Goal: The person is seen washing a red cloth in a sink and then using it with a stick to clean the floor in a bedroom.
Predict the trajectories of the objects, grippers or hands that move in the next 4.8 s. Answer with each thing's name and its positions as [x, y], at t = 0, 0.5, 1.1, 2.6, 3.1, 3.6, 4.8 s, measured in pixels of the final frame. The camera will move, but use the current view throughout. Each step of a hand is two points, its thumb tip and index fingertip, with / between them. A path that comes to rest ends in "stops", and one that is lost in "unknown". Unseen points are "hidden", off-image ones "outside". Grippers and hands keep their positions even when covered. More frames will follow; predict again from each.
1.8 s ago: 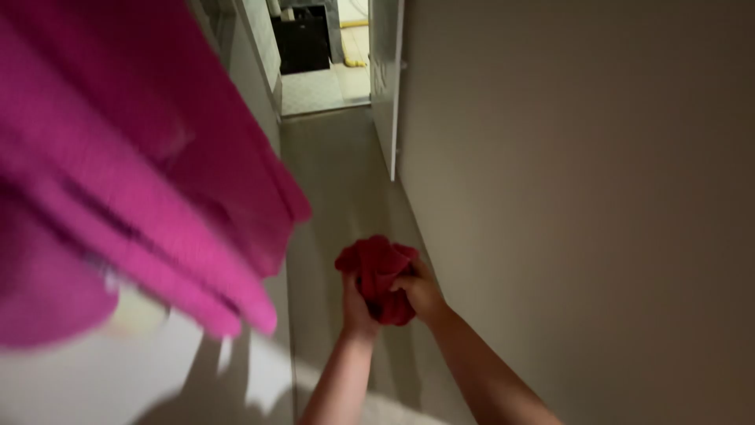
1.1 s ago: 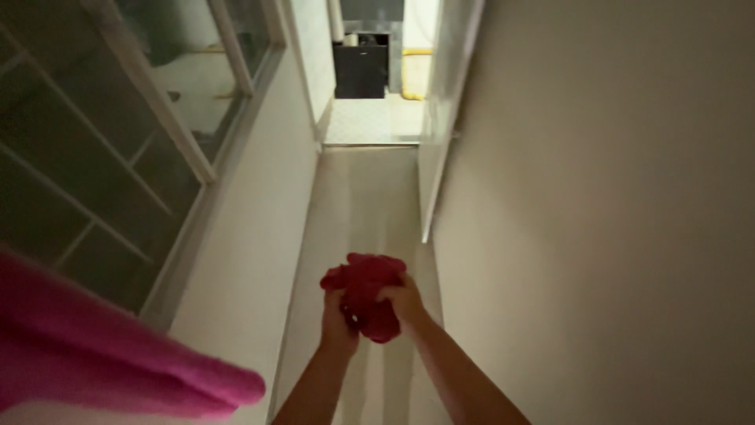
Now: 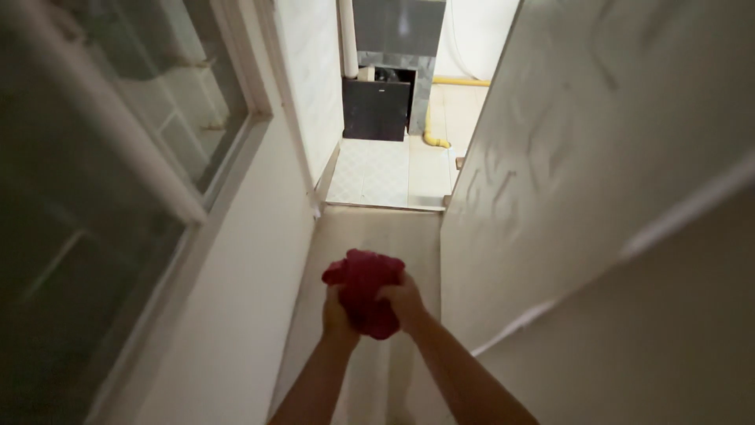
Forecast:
red cloth: [368, 290] [355, 181] [393, 83] outside outside outside outside
left hand: [337, 281]/[351, 268] [332, 180]/[340, 174] [375, 82]/[386, 82] outside outside outside outside
right hand: [380, 294]/[378, 266] [364, 180]/[356, 162] [397, 77]/[393, 67] outside outside outside outside

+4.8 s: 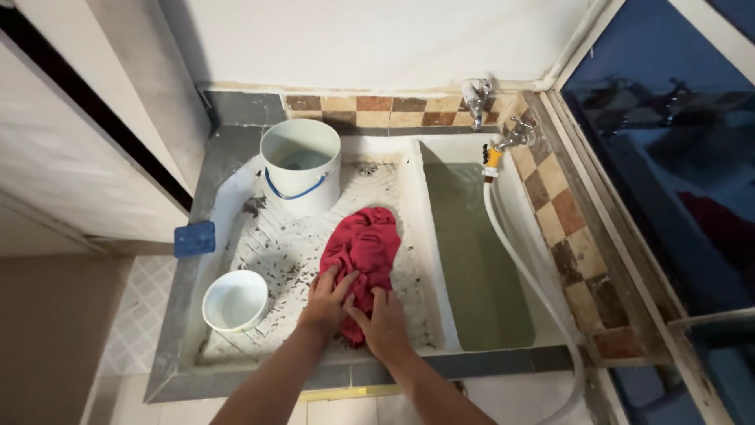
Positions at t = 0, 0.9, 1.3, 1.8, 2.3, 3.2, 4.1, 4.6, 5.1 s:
red cloth: [361, 262] [366, 264] [356, 287] [365, 267] [365, 280] [356, 318] [348, 293] [342, 278] [328, 284]
left hand: [354, 298]/[356, 272] [303, 242]/[317, 246] [319, 332]/[319, 286] [332, 233]/[332, 220] [360, 283]/[351, 244] [346, 285]/[355, 250] [241, 266]/[254, 252] [233, 275]/[249, 261] [251, 319]/[250, 312]
right hand: [351, 311]/[372, 293] [436, 256]/[435, 252] [473, 208]/[471, 206] [452, 186]/[463, 167] [391, 235]/[381, 218] [354, 291]/[358, 272] [435, 225]/[427, 222] [435, 174]/[438, 171] [355, 301]/[363, 283]

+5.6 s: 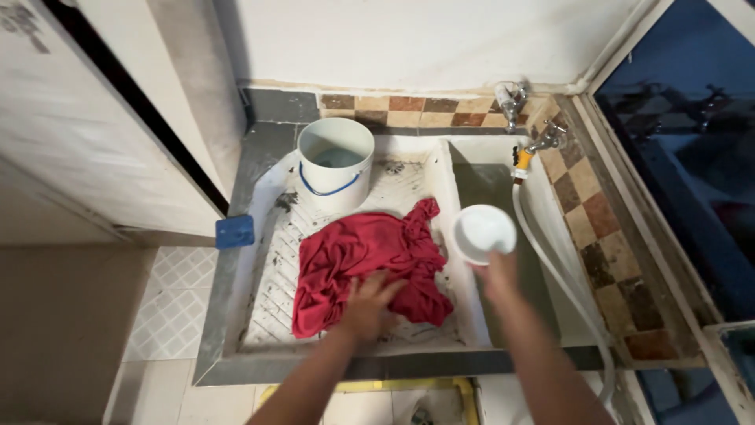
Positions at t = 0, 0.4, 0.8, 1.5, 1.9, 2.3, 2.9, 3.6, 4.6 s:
red cloth: [368, 262] [368, 263] [368, 260] [375, 279] [382, 271] [374, 258] [363, 261] [366, 262] [370, 271]
small white plastic tub with green label: [484, 234] [496, 255] [482, 261] [460, 264] [449, 239] [504, 260] [503, 258] [444, 216] [503, 250]
left hand: [400, 311]/[398, 274] [392, 306]/[391, 276] [392, 305]/[393, 275] [425, 329]/[424, 295] [430, 289]/[414, 271] [414, 275]/[395, 248] [402, 276]/[376, 249] [425, 272]/[423, 247] [397, 227]/[385, 205]
right hand: [488, 251]/[493, 238] [512, 247]/[520, 246] [482, 268]/[481, 267] [463, 284]/[485, 254] [448, 268]/[478, 224] [507, 274]/[511, 247] [507, 278]/[503, 275] [449, 246]/[468, 202] [512, 271]/[505, 266]

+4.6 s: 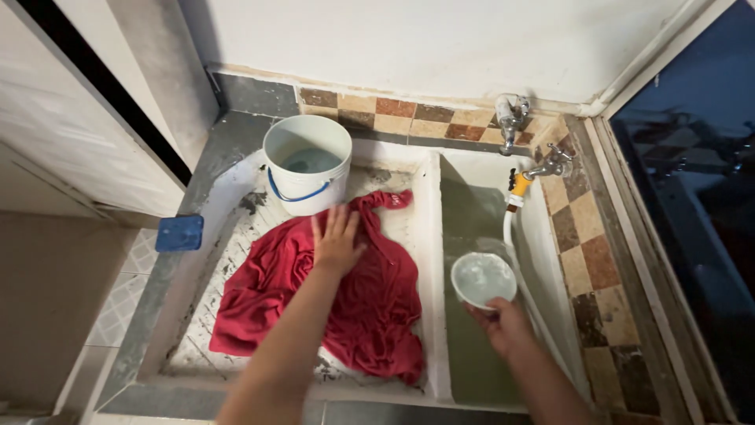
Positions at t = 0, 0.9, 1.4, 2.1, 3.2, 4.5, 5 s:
red cloth: [330, 289] [330, 288] [334, 288] [350, 284] stops
small white plastic tub with green label: [484, 281] [460, 236] [465, 303] [425, 280] [491, 288] [438, 229] [497, 293]
left hand: [366, 243]/[357, 218] [396, 315]/[388, 285] [379, 318]/[379, 286] [379, 323]/[366, 294] [361, 308]/[347, 275] [400, 294]/[385, 262] [384, 294]/[365, 267]
right hand: [490, 305]/[485, 298] [458, 271]/[479, 231] [468, 307]/[469, 295] [437, 305]/[454, 269] [488, 300]/[485, 280] [438, 262]/[456, 219] [490, 299]/[497, 282]

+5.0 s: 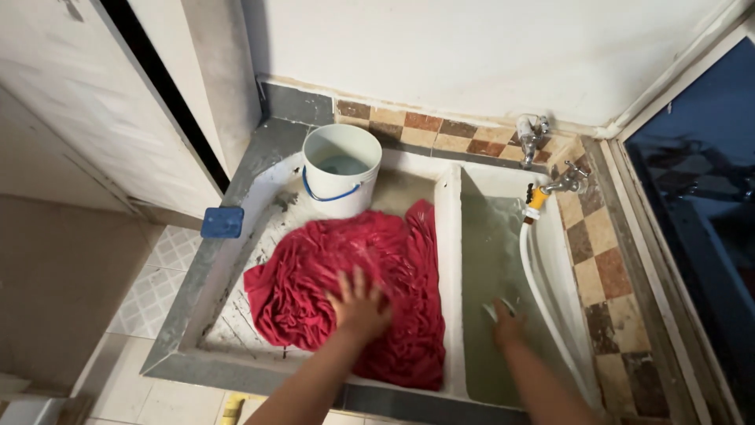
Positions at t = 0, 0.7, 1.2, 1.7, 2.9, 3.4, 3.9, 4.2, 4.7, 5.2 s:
red cloth: [360, 286] [358, 291] [355, 299] [355, 299] [332, 303] [345, 303] [348, 295] stops
small white plastic tub with green label: [500, 309] [489, 292] [437, 271] [484, 246] [457, 289] [448, 216] [470, 161] stops
blue soap bar: [222, 222] [222, 222] [222, 222] [222, 222] [222, 222] [222, 222] [222, 222] [222, 222] [217, 218] [281, 232]
left hand: [388, 298]/[370, 271] [376, 295]/[366, 280] [399, 280]/[376, 253] [381, 307]/[374, 278] [419, 319]/[398, 277] [345, 298]/[339, 261] [305, 299]/[303, 269] [312, 298]/[308, 269] [312, 298]/[306, 265] [305, 296]/[304, 267]
right hand: [493, 315]/[501, 299] [498, 313]/[504, 292] [439, 296]/[463, 257] [479, 281]/[484, 243] [465, 313]/[486, 277] [462, 228]/[478, 205] [475, 165]/[473, 171] [404, 204]/[425, 189] [232, 224]/[197, 204] [278, 237]/[281, 216]

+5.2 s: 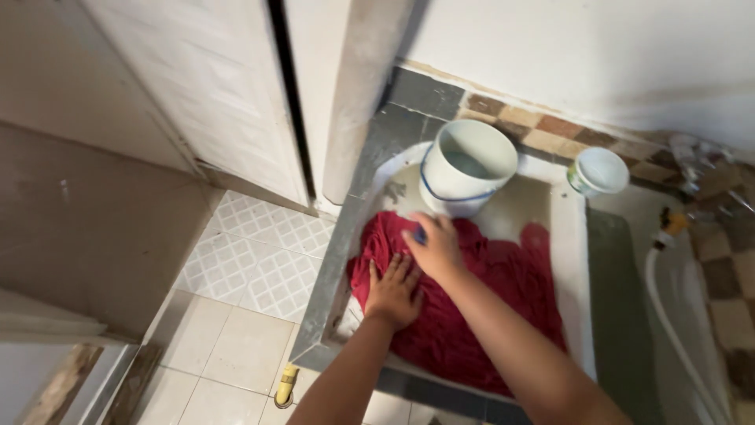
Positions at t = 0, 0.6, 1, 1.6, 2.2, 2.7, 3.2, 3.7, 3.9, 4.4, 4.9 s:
red cloth: [454, 301] [454, 301] [454, 301] [441, 290] [436, 300] [443, 302] [446, 303] [455, 306] [459, 304] [445, 306] [457, 302]
blue soap bar: [422, 236] [476, 290] [468, 295] [518, 307] [500, 260] [535, 257] [515, 276] [491, 300] [433, 307] [471, 258] hidden
left hand: [423, 298]/[417, 267] [403, 290]/[405, 262] [402, 288]/[404, 261] [455, 337]/[452, 324] [448, 342]/[434, 342] [449, 339]/[436, 337] [449, 338]/[436, 333] [468, 343]/[437, 291] [443, 351]/[407, 295] [437, 349]/[402, 296] [439, 346]/[382, 297]
right hand: [405, 237]/[409, 216] [456, 282]/[491, 269] [453, 291]/[478, 281] [491, 298]/[499, 286] [484, 254]/[509, 229] [520, 257]/[545, 232] [491, 296]/[508, 270] [470, 298]/[482, 267] [419, 306]/[429, 270] [452, 264]/[472, 242] [385, 279]/[386, 248]

